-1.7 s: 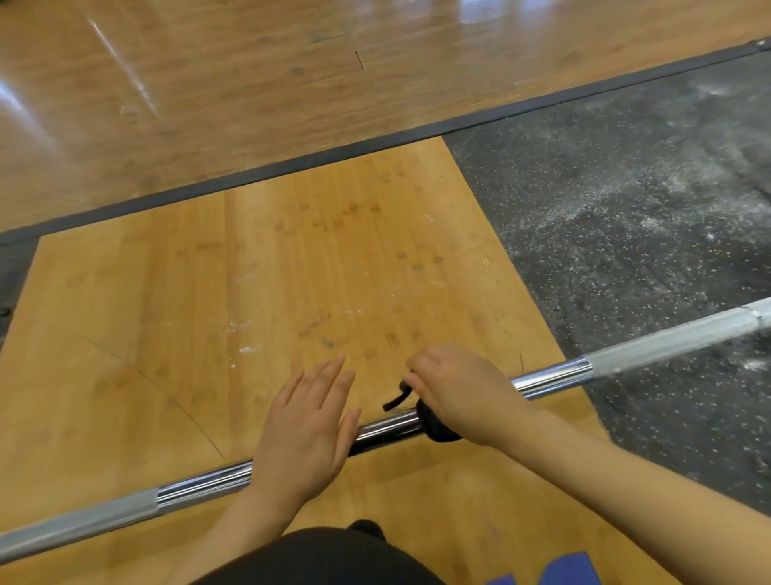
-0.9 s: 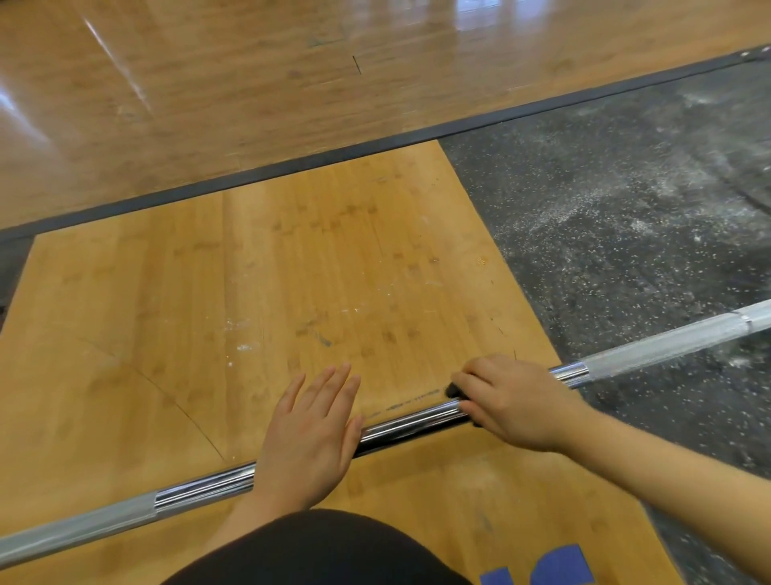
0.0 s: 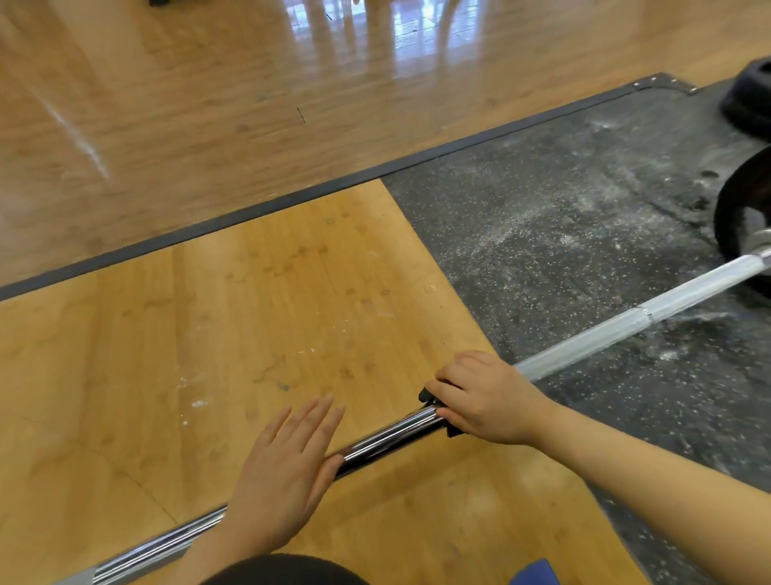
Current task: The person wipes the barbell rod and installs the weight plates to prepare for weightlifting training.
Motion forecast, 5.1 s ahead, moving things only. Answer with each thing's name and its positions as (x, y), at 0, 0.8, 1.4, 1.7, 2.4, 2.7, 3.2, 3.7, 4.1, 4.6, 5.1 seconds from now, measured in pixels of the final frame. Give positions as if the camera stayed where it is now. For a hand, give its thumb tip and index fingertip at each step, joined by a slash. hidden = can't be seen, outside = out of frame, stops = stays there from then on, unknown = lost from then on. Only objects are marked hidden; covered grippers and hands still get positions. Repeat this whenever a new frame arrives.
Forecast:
black wiping cloth: (438, 408) (521, 367) (545, 350) (528, 359) (561, 338) (537, 331) (522, 321) (499, 303) (476, 285) (441, 264) (499, 236)
steel barbell with black plate: (416, 425) (416, 425) (416, 425) (416, 425) (640, 313) (627, 305) (601, 287) (573, 267) (546, 251) (514, 241) (484, 253)
left hand: (343, 449)/(337, 416) (461, 444)/(458, 389) (460, 442)/(454, 388) (459, 441)/(454, 389) (455, 434)/(452, 384) (446, 392)/(437, 346) (429, 357)/(419, 318) (409, 320)/(397, 290) (388, 292)/(379, 268) (363, 269)/(349, 249) (365, 264)/(349, 246)
right hand: (434, 400)/(435, 387) (527, 364)/(522, 341) (552, 343)/(550, 326) (533, 363)/(522, 341) (567, 334)/(564, 312) (544, 327)/(539, 303) (530, 312)/(526, 292) (506, 294)/(503, 275) (485, 274)/(483, 258) (446, 269)/(442, 249) (503, 238)/(503, 226)

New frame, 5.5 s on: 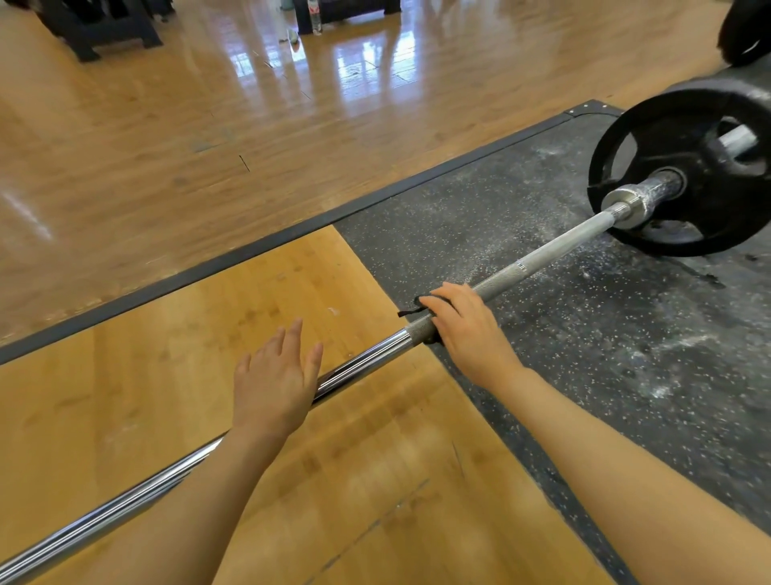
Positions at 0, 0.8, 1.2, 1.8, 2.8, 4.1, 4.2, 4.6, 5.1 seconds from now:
black wiping cloth: (426, 314) (453, 293) (447, 290) (438, 279) (415, 259) (358, 245) (355, 244) (338, 243) (402, 222)
steel barbell with black plate: (488, 289) (509, 271) (500, 266) (471, 246) (401, 278) (346, 255) (344, 251) (329, 249) (368, 235)
left hand: (316, 344)/(297, 319) (312, 342)/(294, 322) (308, 333)/(290, 313) (299, 315)/(294, 304) (376, 322)/(358, 301) (337, 299)/(315, 257) (334, 291)/(307, 255) (322, 271)/(301, 256) (323, 276)/(302, 260)
right hand: (440, 317)/(431, 300) (455, 290)/(453, 282) (451, 285)/(448, 279) (440, 274)/(438, 271) (423, 267)/(411, 254) (368, 259)/(353, 228) (364, 260)/(351, 226) (347, 260)/(334, 228) (408, 237)/(399, 207)

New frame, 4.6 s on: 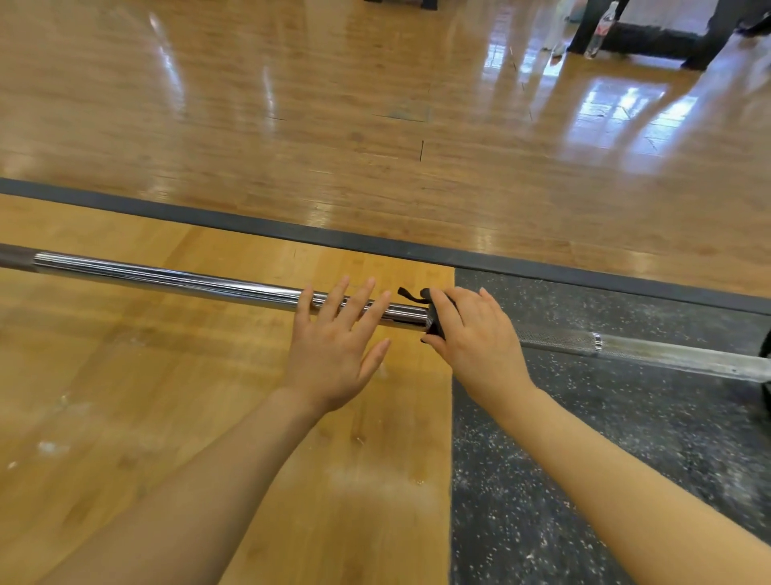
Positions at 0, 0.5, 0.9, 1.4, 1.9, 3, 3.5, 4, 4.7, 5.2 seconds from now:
black wiping cloth: (432, 314) (530, 340) (447, 337) (540, 343) (556, 350) (614, 362) (656, 374) (704, 398) (738, 468) (765, 552)
steel barbell with black plate: (416, 316) (473, 333) (431, 332) (485, 340) (510, 345) (572, 356) (599, 367) (602, 374) (624, 436) (645, 522)
left hand: (387, 338)/(381, 299) (384, 344)/(379, 306) (382, 351)/(379, 309) (381, 351)/(376, 310) (422, 343)/(411, 299) (512, 360)/(491, 319) (517, 367)/(492, 327) (519, 375)/(486, 345) (530, 447)/(501, 393) (525, 546)/(517, 464)
right hand: (429, 340)/(440, 294) (525, 363)/(540, 319) (448, 363)/(455, 307) (538, 371)/(557, 323) (559, 372)/(573, 325) (610, 381)/(622, 328) (661, 401)/(666, 348) (702, 400)/(712, 350) (732, 480)/(744, 421) (755, 576)/outside

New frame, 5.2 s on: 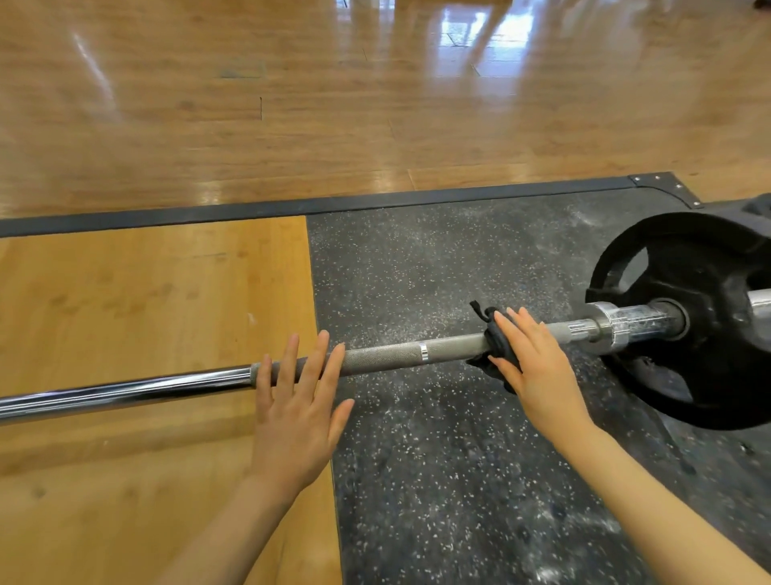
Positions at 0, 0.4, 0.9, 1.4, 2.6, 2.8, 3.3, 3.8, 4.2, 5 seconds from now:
black wiping cloth: (498, 345) (508, 375) (433, 395) (492, 394) (523, 462) (537, 496) (462, 541) (554, 530) (496, 526) (587, 495)
steel barbell with black plate: (422, 352) (432, 388) (410, 406) (436, 406) (452, 470) (460, 507) (449, 569) (470, 555) (467, 540) (535, 513)
left hand: (348, 396)/(335, 346) (355, 417)/(345, 374) (353, 360)/(328, 323) (355, 366)/(329, 333) (359, 441)/(327, 392) (367, 460)/(333, 408) (383, 499)/(353, 447) (385, 490)/(353, 449) (386, 476)/(358, 436) (503, 511)/(485, 468)
right hand: (495, 362)/(497, 316) (500, 391)/(505, 345) (432, 394)/(432, 373) (494, 385)/(490, 363) (530, 451)/(521, 423) (544, 479)/(534, 448) (467, 549)/(453, 507) (566, 528)/(555, 489) (499, 538)/(492, 490) (595, 488)/(584, 450)

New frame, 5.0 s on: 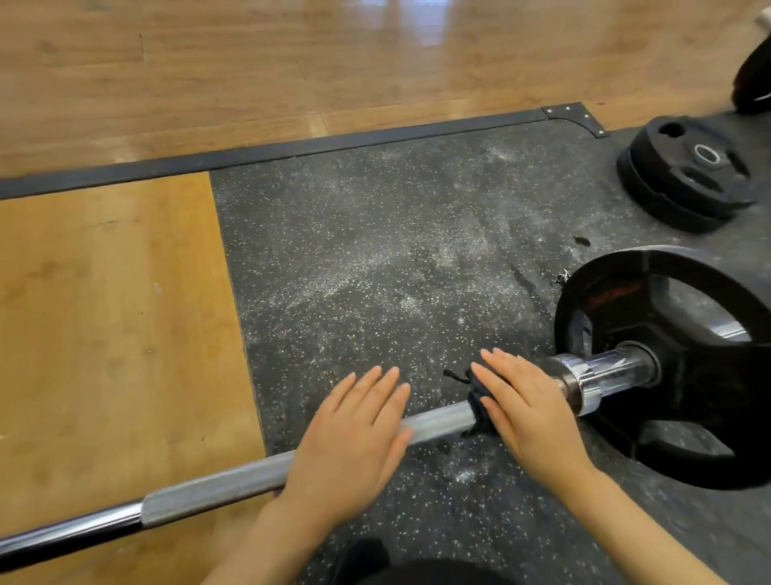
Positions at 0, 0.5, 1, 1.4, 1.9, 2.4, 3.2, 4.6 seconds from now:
black wiping cloth: (481, 400) (498, 387) (490, 356) (480, 353) (489, 351) (497, 351) (465, 316) (431, 233)
steel barbell with black plate: (434, 423) (454, 405) (447, 380) (445, 371) (447, 373) (448, 367) (431, 330) (403, 236)
left hand: (403, 426)/(393, 393) (401, 405)/(378, 386) (398, 393)/(375, 368) (397, 381)/(372, 359) (399, 384)/(370, 361) (395, 376)/(367, 355) (383, 323)/(356, 307) (367, 229)/(352, 227)
right hand: (486, 394)/(480, 363) (502, 376)/(502, 357) (486, 352)/(493, 334) (472, 349)/(482, 323) (478, 340)/(495, 310) (492, 367)/(510, 327) (476, 300)/(476, 285) (438, 223)/(453, 202)

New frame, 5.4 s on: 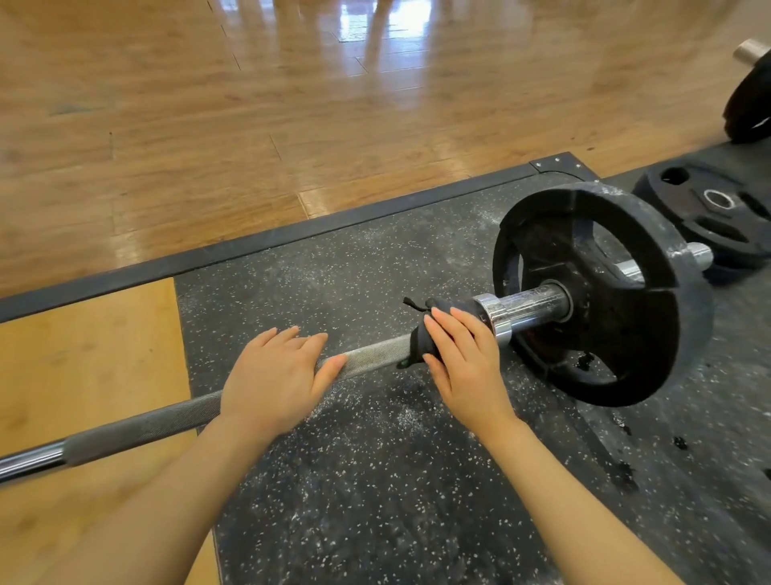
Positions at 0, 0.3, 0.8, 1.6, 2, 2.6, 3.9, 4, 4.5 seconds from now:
black wiping cloth: (425, 333) (446, 334) (481, 330) (470, 333) (487, 337) hidden hidden hidden outside
steel barbell with black plate: (388, 352) (398, 347) (418, 344) (412, 346) (400, 344) stops
left hand: (337, 351)/(323, 333) (337, 351)/(321, 332) (339, 351)/(323, 332) (338, 351)/(321, 334) (328, 340)/(322, 312) unknown
right hand: (428, 347)/(432, 315) (458, 346)/(455, 317) (492, 316)/(484, 307) (471, 303)/(473, 284) (485, 313)/(492, 292) unknown

